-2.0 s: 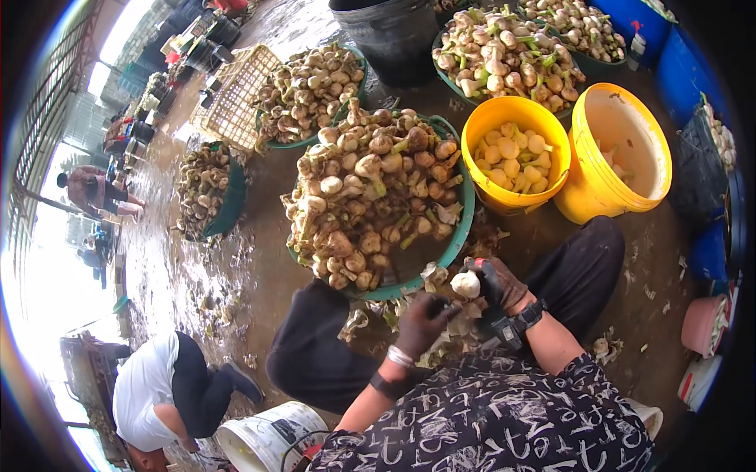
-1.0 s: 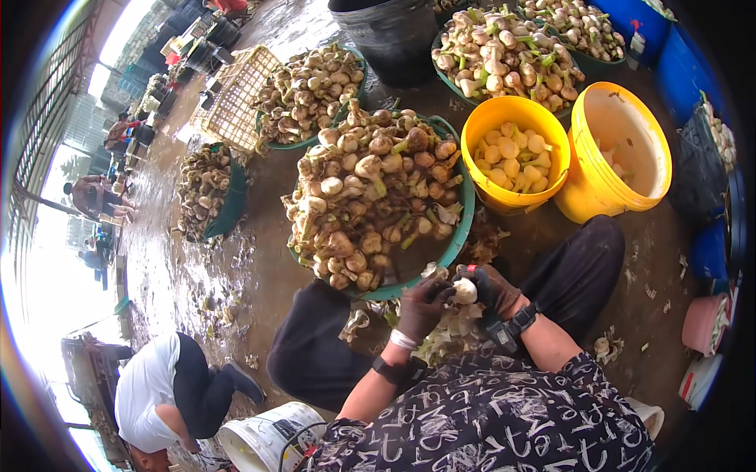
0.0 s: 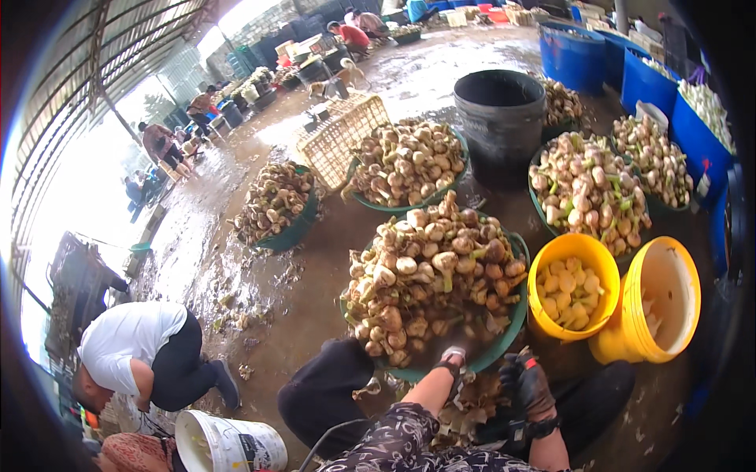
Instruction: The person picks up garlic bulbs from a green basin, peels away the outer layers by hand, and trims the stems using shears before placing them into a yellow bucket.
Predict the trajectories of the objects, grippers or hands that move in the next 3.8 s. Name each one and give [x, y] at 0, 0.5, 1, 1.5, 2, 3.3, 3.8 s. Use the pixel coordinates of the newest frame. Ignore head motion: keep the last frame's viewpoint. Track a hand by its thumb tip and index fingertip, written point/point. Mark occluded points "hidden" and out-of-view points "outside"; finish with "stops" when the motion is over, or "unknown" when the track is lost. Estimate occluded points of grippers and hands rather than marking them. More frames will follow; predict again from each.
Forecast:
small cutter with red band: [527, 360] [499, 369] [485, 378] [480, 380] [476, 382] [473, 407] [506, 373]
garlic bulb: hidden [482, 375] [462, 372] [466, 394] [462, 384] [459, 391] [484, 377]
left hand: [480, 331]/[469, 320] [489, 372]/[487, 359] [472, 383]/[472, 364] [471, 393]/[479, 376] [471, 399]/[465, 371] [446, 393]/[449, 375] [420, 378]/[430, 377]
right hand: [527, 350]/[510, 356] [487, 376]/[486, 363] [475, 371]/[471, 367] [471, 376]/[468, 374] [470, 376]/[467, 373] [468, 399]/[468, 377] [503, 360]/[488, 363]

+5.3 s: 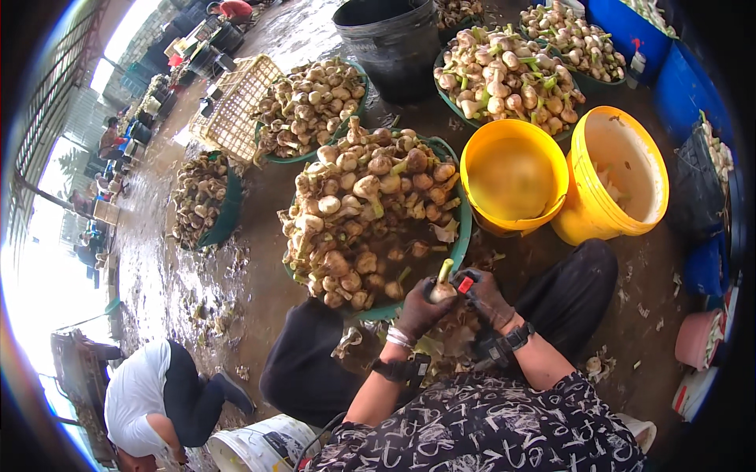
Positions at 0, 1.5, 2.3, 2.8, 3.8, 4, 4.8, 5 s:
small cutter with red band: [465, 284] [480, 280] [466, 295] [609, 223] [489, 264] [454, 293] [459, 307] [470, 312]
garlic bulb: [442, 291] [460, 289] [441, 293] [616, 147] hidden hidden hidden hidden
garlic bulb: hidden hidden hidden hidden [438, 289] [439, 305] [451, 317] [442, 310]
left hand: [458, 296]/[446, 277] [407, 332]/[413, 333] [423, 294]/[417, 297] [415, 281]/[397, 269] [452, 294]/[439, 275] [458, 313]/[437, 287] [444, 318]/[439, 305] [425, 308]/[426, 301]
right hand: [455, 275]/[454, 279] [469, 278]/[461, 279] [461, 281]/[449, 293] [607, 194]/[560, 186] [476, 255]/[475, 255] [443, 287]/[447, 291] [450, 308]/[437, 306] [457, 309]/[440, 292]

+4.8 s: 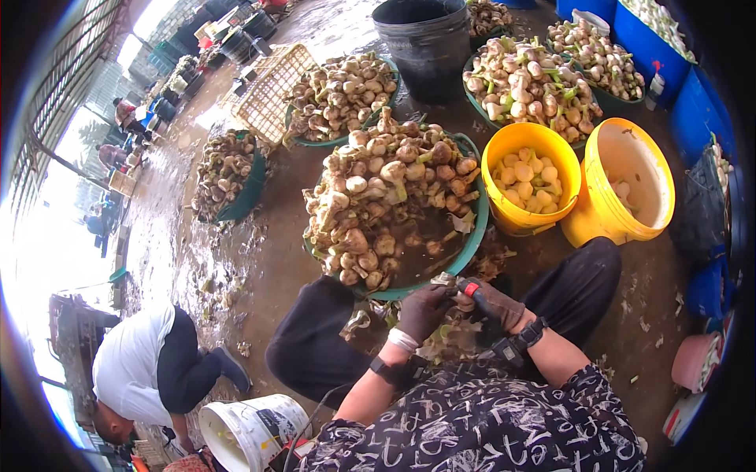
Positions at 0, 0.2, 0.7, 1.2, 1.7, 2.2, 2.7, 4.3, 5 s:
small cutter with red band: [469, 289] [479, 294] [490, 265] [474, 273] [482, 269] [491, 266] [558, 222] [463, 305] [488, 267]
garlic bulb: [461, 300] [452, 292] [469, 274] [459, 285] [463, 283] [472, 277] [645, 140] hidden hidden
garlic bulb: hidden hidden hidden hidden hidden hidden hidden [446, 305] [471, 277]
left hand: [453, 301]/[449, 288] [436, 290]/[437, 284] [434, 331]/[438, 324] [459, 289]/[450, 271] [450, 292]/[445, 278] [446, 346]/[445, 337] [446, 256]/[433, 243] [432, 300]/[433, 298] [408, 315]/[412, 315]
right hand: [460, 288]/[448, 288] [467, 290]/[452, 273] [485, 254]/[472, 259] [471, 262]/[465, 276] [477, 258]/[464, 270] [485, 258]/[474, 268] [565, 204]/[522, 211] [449, 302]/[440, 297] [487, 256]/[481, 269]

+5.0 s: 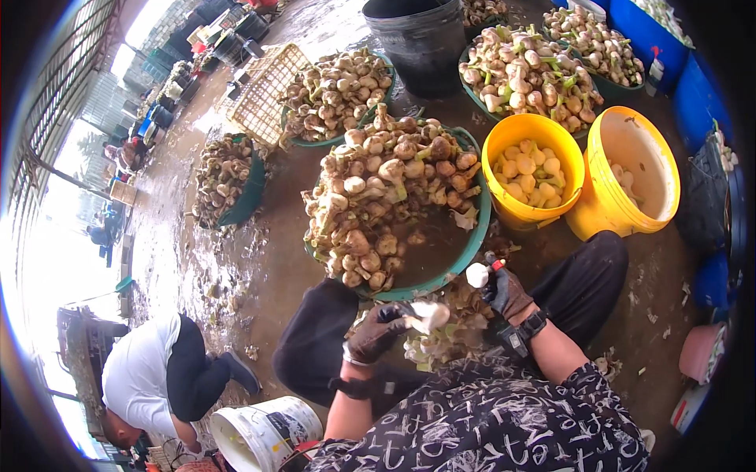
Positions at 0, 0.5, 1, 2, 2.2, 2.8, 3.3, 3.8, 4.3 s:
small cutter with red band: [495, 264] [551, 218] [469, 271] [476, 292] [482, 293] [496, 264] [491, 264] [520, 241] [465, 273]
garlic bulb: [477, 275] [524, 180] hidden hidden hidden hidden hidden hidden hidden
garlic bulb: hidden hidden [455, 275] [463, 294] [455, 285] [476, 274] [464, 267] [566, 161] hidden
left hand: [413, 318]/[417, 317] [432, 235]/[415, 226] [470, 282]/[456, 261] [451, 293]/[453, 288] [441, 294]/[443, 283] [430, 349]/[424, 342] [451, 274]/[445, 274] [432, 256]/[421, 252] [464, 284]/[449, 259]
right hand: [493, 253]/[487, 267] [548, 201]/[505, 205] [463, 258]/[464, 268] [465, 283]/[456, 275] [469, 291]/[457, 270] [486, 254]/[479, 260] [485, 251]/[475, 260] [508, 228]/[478, 238] [461, 265]/[466, 262]

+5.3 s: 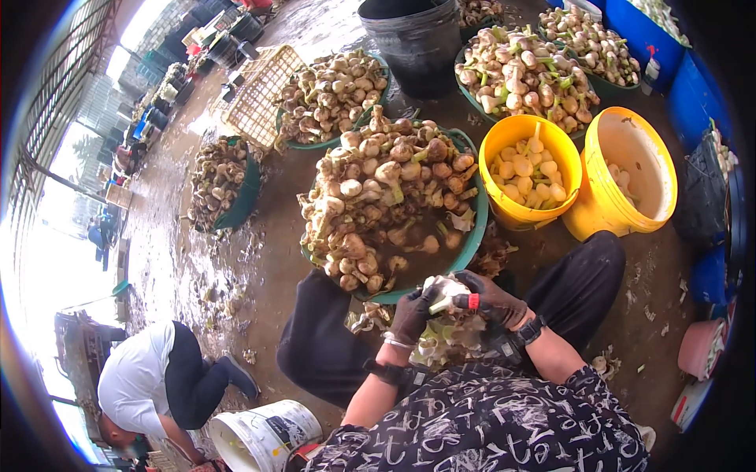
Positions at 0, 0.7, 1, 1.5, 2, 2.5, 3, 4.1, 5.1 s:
small cutter with red band: [471, 301] [495, 266] [537, 237] [504, 245] [493, 258] [464, 286] [470, 285] [515, 244] [463, 288]
garlic bulb: [450, 293] [477, 272] [507, 234] hidden hidden hidden hidden hidden hidden
garlic bulb: hidden hidden hidden hidden [434, 244] [447, 288] [460, 294] [482, 243] hidden
left hand: [441, 296]/[440, 287] [398, 316]/[405, 310] [438, 285]/[431, 284] [441, 255]/[442, 253] [440, 235]/[442, 239] [461, 296]/[450, 279] [454, 298]/[447, 275] [421, 289]/[414, 290] [449, 301]/[438, 283]
right hand: [456, 298]/[446, 284] [488, 255]/[472, 257] [534, 219]/[511, 213] [501, 227]/[482, 245] [485, 242]/[476, 257] [455, 280]/[459, 282] [461, 283]/[454, 282] [516, 229]/[497, 235] [454, 282]/[454, 289]

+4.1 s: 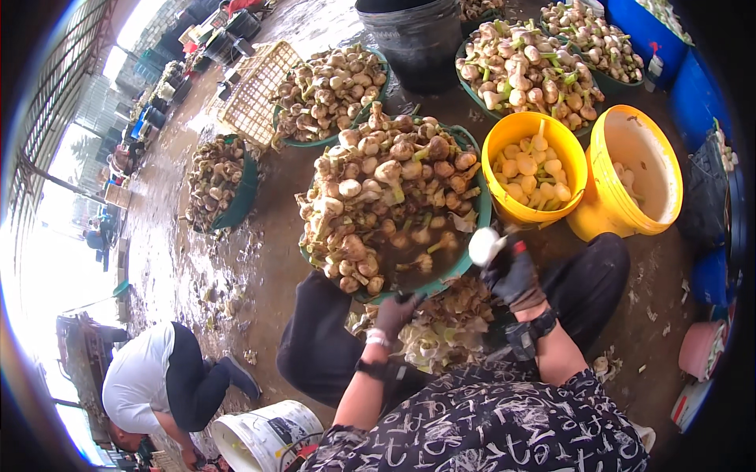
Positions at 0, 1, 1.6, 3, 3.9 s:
small cutter with red band: [517, 247] [464, 291] [469, 284] [483, 274] [497, 268]
garlic bulb: hidden [438, 298] [465, 304] [463, 289] [480, 277]
left hand: [422, 292]/[414, 292] [451, 305]/[439, 286] [450, 311]/[454, 291] [437, 320]/[429, 297] [428, 333]/[428, 328]
right hand: [519, 231]/[500, 238] [455, 285]/[456, 292] [457, 306]/[453, 298] [479, 266]/[468, 268] [488, 268]/[477, 268]

